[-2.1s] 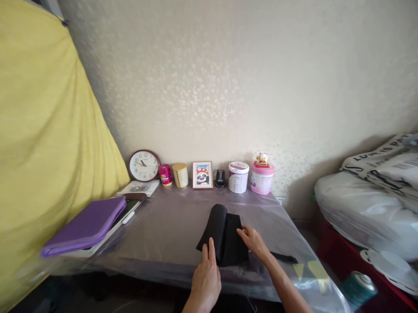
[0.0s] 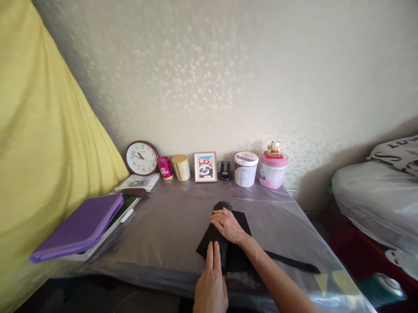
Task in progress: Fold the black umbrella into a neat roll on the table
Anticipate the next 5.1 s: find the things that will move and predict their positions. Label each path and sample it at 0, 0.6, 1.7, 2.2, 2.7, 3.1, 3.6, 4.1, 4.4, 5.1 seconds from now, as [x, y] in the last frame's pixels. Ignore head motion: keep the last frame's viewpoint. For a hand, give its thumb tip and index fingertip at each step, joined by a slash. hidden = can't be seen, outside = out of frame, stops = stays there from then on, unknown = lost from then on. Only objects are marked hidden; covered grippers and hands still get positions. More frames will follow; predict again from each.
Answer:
black folding umbrella: [222, 238] [224, 238] [243, 237] [229, 237] [231, 240] [232, 240] [232, 239] [229, 238] stops
left hand: [216, 278]/[216, 243] [216, 279]/[216, 242] [227, 289]/[205, 236] [221, 269]/[208, 240] [221, 274]/[212, 242] [222, 277]/[216, 243] [222, 276]/[216, 242] [221, 277]/[215, 243] [221, 277]/[215, 244] [220, 281]/[224, 243]
right hand: [214, 222]/[209, 224] [227, 200]/[223, 203] unknown

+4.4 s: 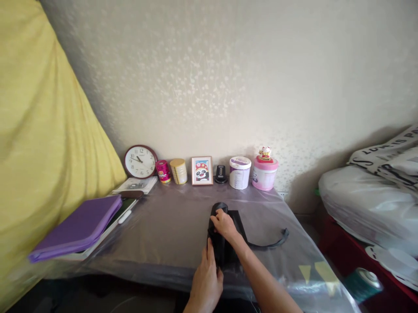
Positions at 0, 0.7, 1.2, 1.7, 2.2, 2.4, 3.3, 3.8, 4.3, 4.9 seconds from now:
left hand: [215, 270]/[210, 240] [215, 273]/[218, 238] [212, 273]/[212, 241] [213, 269]/[210, 240] [213, 267]/[210, 240] [213, 268]/[210, 241] [212, 267]/[210, 244] [213, 268]/[210, 244] [211, 268]/[209, 243] [212, 288]/[216, 254]
right hand: [214, 216]/[214, 215] [211, 222]/[206, 227] [214, 218]/[209, 218] [226, 198]/[224, 202] [240, 225]/[239, 225] [232, 228]/[234, 222] [210, 230]/[208, 226] [209, 232]/[204, 231] [211, 213]/[207, 213] [213, 219]/[221, 209]

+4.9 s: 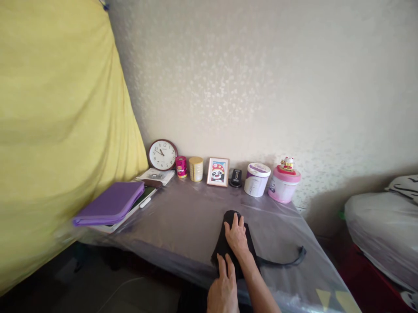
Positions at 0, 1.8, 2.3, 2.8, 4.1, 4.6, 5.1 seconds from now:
black folding umbrella: [231, 244] [233, 250] [236, 249] [238, 255] [236, 257] [235, 260] [233, 256]
right hand: [227, 222]/[235, 214] [235, 233]/[248, 226] [242, 233]/[245, 225] [242, 236]/[239, 231] [235, 239]/[238, 234] [238, 240]/[232, 238] unknown

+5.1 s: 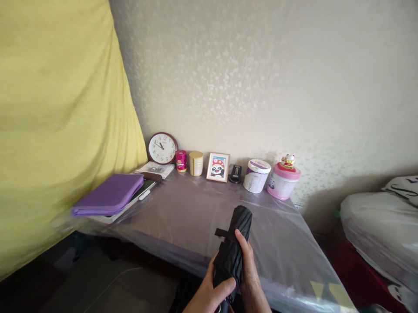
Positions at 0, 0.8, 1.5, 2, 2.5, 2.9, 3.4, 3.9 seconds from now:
black folding umbrella: [233, 249] [225, 237] [225, 237] [222, 236] [224, 236] [223, 237] [217, 236] [212, 230]
left hand: [234, 282]/[226, 255] [217, 265]/[221, 235] [216, 267]/[222, 241] [201, 281]/[215, 244] [196, 277]/[211, 243] [201, 270]/[208, 240] [199, 257]/[197, 238] [179, 253]/[192, 223]

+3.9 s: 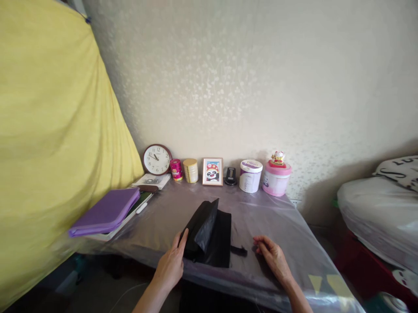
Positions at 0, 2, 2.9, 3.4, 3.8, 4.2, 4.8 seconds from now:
black folding umbrella: [208, 234] [227, 225] [236, 237] [243, 243] stops
right hand: [258, 241]/[254, 240] [251, 239]/[250, 243] [282, 255]/[280, 257] [268, 227]/[262, 221] [249, 229]/[235, 220] [242, 217]/[235, 217] [228, 222]/[224, 223]

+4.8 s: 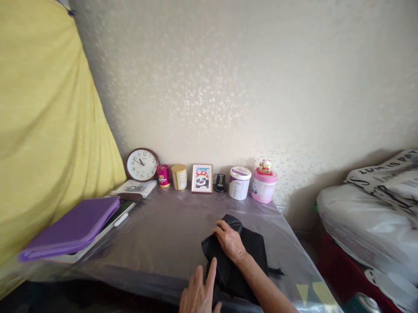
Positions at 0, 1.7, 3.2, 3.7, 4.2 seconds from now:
black folding umbrella: [234, 256] [234, 252] [228, 249] [228, 247] [229, 253]
left hand: [212, 304]/[214, 261] [212, 290]/[220, 252] [218, 291]/[218, 262] [217, 289]/[220, 251] [216, 294]/[220, 251]
right hand: [218, 232]/[214, 233] [263, 233]/[259, 235] [217, 228]/[214, 230] [215, 246]/[209, 247] [220, 220]/[217, 226]

